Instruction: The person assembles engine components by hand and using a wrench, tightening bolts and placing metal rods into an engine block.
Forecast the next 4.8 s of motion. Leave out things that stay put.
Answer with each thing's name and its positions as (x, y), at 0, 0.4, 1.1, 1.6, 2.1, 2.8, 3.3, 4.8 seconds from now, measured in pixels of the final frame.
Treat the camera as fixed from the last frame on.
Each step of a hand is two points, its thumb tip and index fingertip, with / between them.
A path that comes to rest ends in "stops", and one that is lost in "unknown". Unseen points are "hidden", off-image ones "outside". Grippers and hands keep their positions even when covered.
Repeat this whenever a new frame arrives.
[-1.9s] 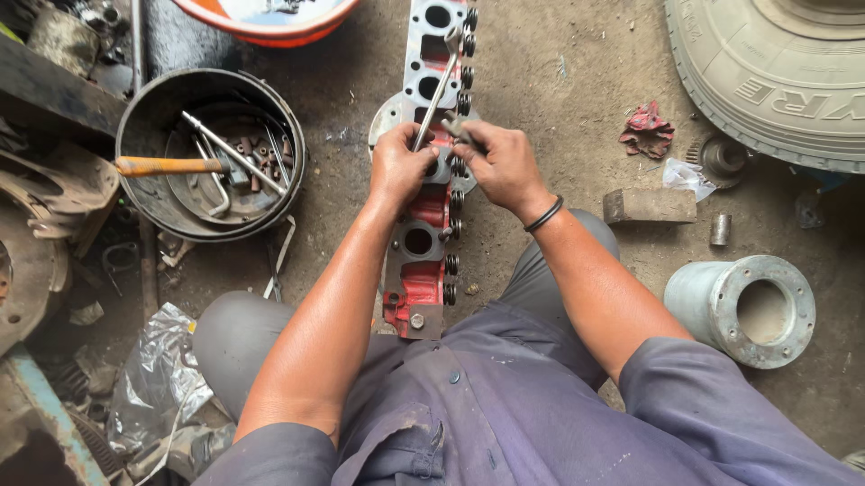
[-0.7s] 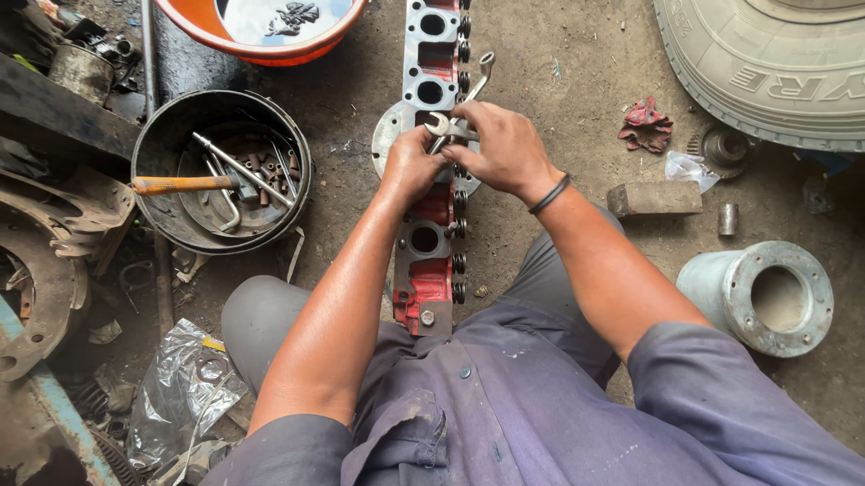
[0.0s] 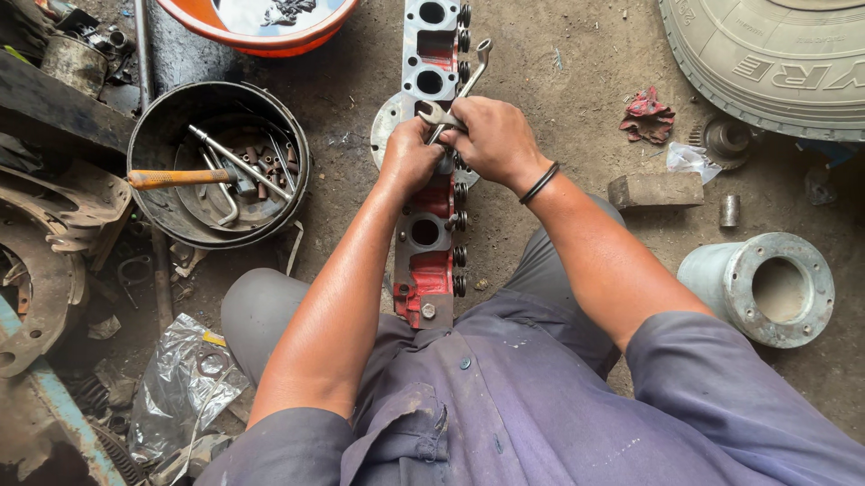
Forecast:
offset ring spanner: (454, 105) (454, 104) (444, 102) (447, 103) (438, 101) (341, 127) (372, 169) (385, 155)
open-ended spanner: (457, 123) (460, 120) (513, 133) (493, 131) (472, 145) (435, 134) hidden (437, 164)
red and grey cylinder head with valve springs: (430, 167) (430, 167) (430, 167) (430, 167) (430, 167) (430, 167) (397, 142) (409, 140)
left hand: (442, 146)/(449, 127) (442, 144)/(449, 129) (450, 124)/(454, 113) (450, 127)/(456, 116) (447, 124)/(450, 112) (359, 150)/(361, 142) (394, 184)/(375, 189) (389, 197)/(378, 186)
right hand: (444, 136)/(460, 125) (452, 133)/(463, 121) (491, 134)/(495, 128) (477, 132)/(481, 127) (471, 185)/(471, 131) (398, 230)/(421, 196) (328, 111)/(366, 96) (411, 222)/(443, 214)

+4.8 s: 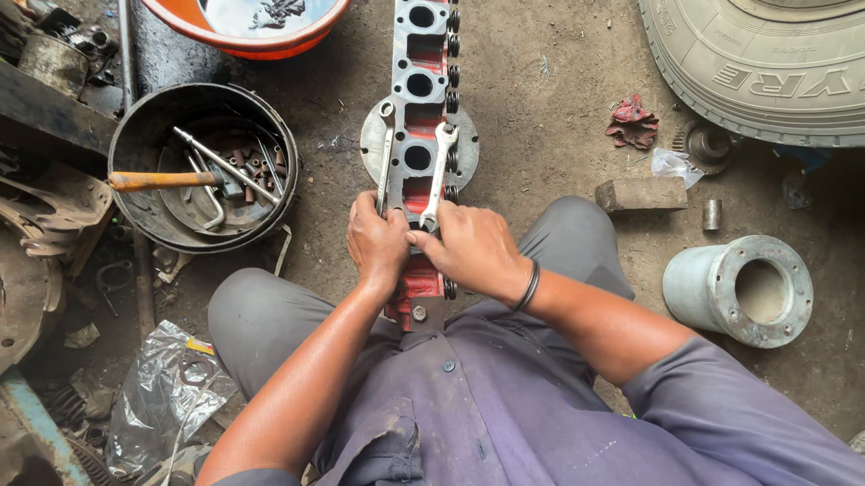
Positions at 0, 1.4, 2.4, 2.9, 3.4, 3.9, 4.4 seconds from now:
offset ring spanner: (385, 169) (378, 171) (386, 182) (383, 177) (404, 151) (397, 181) (399, 179)
open-ended spanner: (438, 177) (468, 87) (355, 90) (491, 156) (503, 144) (515, 132) (509, 127)
red and grey cylinder head with valve springs: (418, 158) (415, 157) (422, 157) (418, 153) (442, 149) stops
left hand: (390, 210)/(379, 199) (387, 213)/(377, 202) (394, 217)/(381, 204) (390, 213)/(379, 201) (407, 215)/(389, 197) stops
right hand: (414, 234)/(445, 225) (464, 41)/(476, 65) (345, 110)/(373, 85) (518, 155)/(516, 148) (381, 195)/(365, 181) (559, 119)/(547, 123) (543, 112)/(536, 118)

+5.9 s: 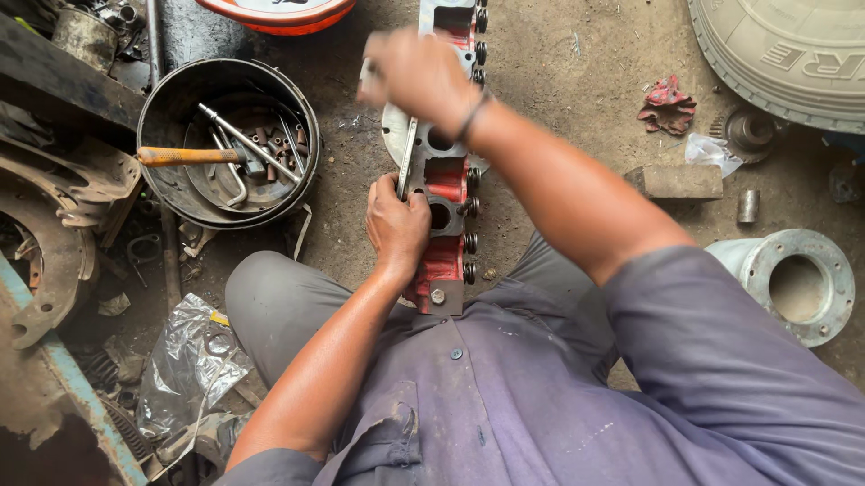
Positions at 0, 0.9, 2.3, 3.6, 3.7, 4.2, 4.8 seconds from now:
open-ended spanner: hidden (499, 147) (497, 62) (510, 96) (509, 97) (510, 103) (512, 128)
right hand: (365, 87)/(384, 67) (502, 183)/(505, 159) outside (490, 103)/(520, 92) (490, 105)/(519, 94) (488, 110)/(529, 104) (509, 129)/(528, 141)

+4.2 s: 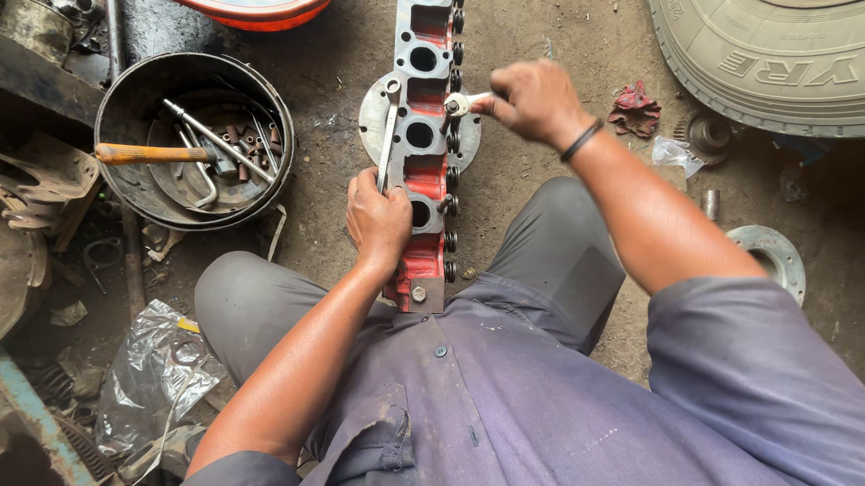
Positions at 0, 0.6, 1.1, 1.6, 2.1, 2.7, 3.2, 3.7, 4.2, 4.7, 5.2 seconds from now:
offset ring spanner: (387, 149) (389, 146) (389, 147) (385, 145) (385, 145) (386, 151) (382, 152) (379, 150) (380, 148) (378, 153) (401, 117)
open-ended spanner: (492, 100) (495, 125) (499, 148) (466, 163) (468, 169) (488, 127) (491, 144) (483, 154) (465, 169) (468, 176) (478, 162)
left hand: (389, 188)/(378, 171) (391, 190)/(381, 173) (391, 191)/(381, 171) (390, 191)/(377, 171) (390, 190)/(376, 171) (390, 191)/(377, 176) (388, 192)/(375, 176) (385, 194)/(372, 176) (387, 195)/(372, 175) (389, 192)/(373, 176) (397, 173)/(390, 151)
right hand: (470, 106)/(511, 101) (492, 126)/(511, 138) (481, 134)/(495, 152) (459, 137)/(460, 157) (469, 139)/(460, 158) (475, 128)/(479, 149) (479, 134)/(482, 152) (473, 144)/(474, 159) (461, 151)/(456, 168) (464, 160)/(458, 175) (475, 172)/(479, 133)

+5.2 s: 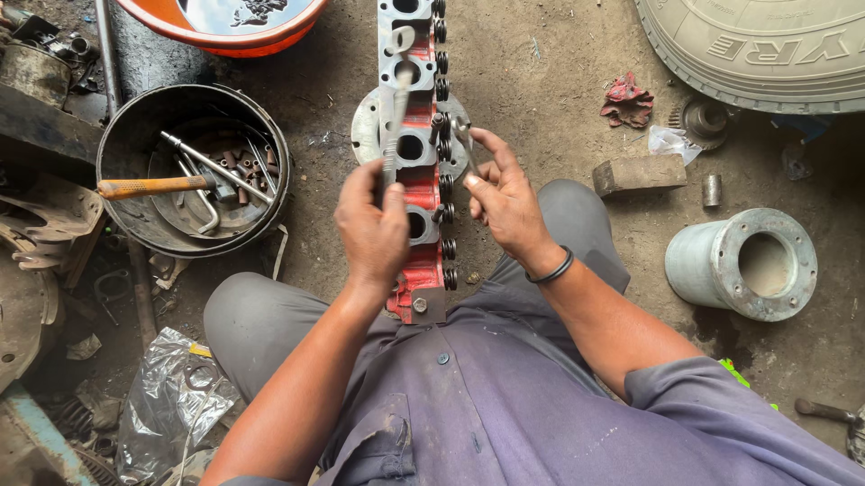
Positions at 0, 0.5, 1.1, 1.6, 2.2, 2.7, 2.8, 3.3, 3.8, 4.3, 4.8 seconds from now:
offset ring spanner: (395, 128) (493, 164) (487, 195) (478, 206) (475, 209) (472, 214) (472, 215) (473, 219) (475, 213) (494, 186) (487, 185)
open-ended spanner: (473, 167) (466, 186) (419, 187) (423, 185) (423, 175) (422, 185) (420, 185) (421, 178) stops
left hand: (393, 183)/(386, 162) (440, 175)/(440, 167) (430, 154)/(437, 164) (430, 147)/(439, 155) (437, 153)/(437, 162) (421, 149)/(442, 157) (418, 148)/(440, 157) (421, 142)/(436, 146) (423, 141)/(430, 141) (426, 135)/(429, 116) (428, 133)/(438, 116)
right hand: (471, 178)/(473, 138) (487, 168)/(476, 179) (480, 200)/(472, 207) (471, 211)/(465, 220) (469, 214)/(463, 226) (466, 218)/(462, 229) (465, 219)/(461, 229) (465, 222)/(460, 233) (471, 214)/(462, 224) (497, 191)/(482, 198) (486, 187)/(478, 197)

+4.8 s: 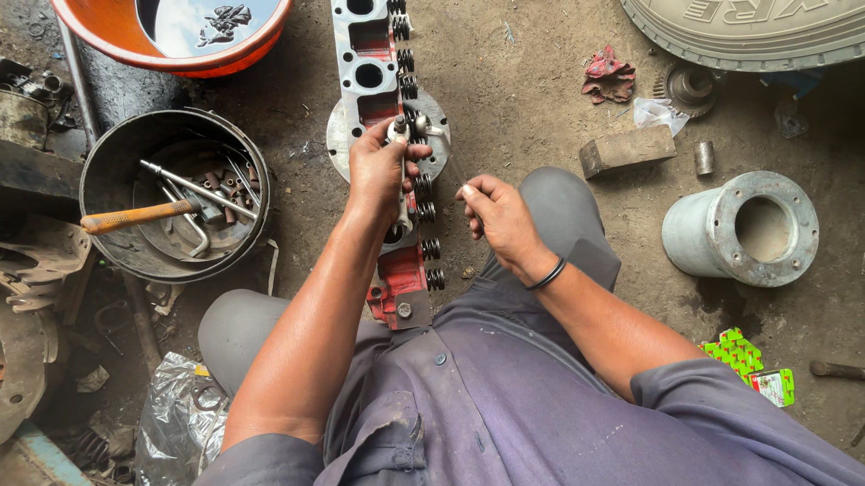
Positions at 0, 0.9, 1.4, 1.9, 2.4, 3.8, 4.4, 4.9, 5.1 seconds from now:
offset ring spanner: (466, 186) (441, 196) (433, 194) (430, 207) (434, 244) (441, 248) (442, 248) (406, 140) (393, 154)
open-ended spanner: (401, 182) (407, 180) (406, 179) (405, 195) (408, 223) (407, 232) (406, 232) (346, 271) (350, 274)
red and grey cylinder head with valve springs: (381, 146) (381, 146) (381, 146) (383, 158) (384, 185) (378, 192) (376, 192) (353, 209) (354, 211)
left hand: (403, 137)/(412, 118) (407, 132)/(415, 111) (393, 119)/(412, 117) (398, 120)/(412, 127) (404, 158)/(418, 163) (401, 169)/(415, 175) (401, 172)/(415, 177) (352, 264)/(336, 242) (351, 274)/(336, 245)
right hand: (466, 189)/(459, 199) (433, 176)/(429, 185) (423, 175)/(418, 187) (440, 189)/(433, 239) (443, 233)/(445, 282) (447, 236)/(463, 283) (449, 235)/(471, 281) (398, 176)/(422, 192) (384, 181)/(413, 191)

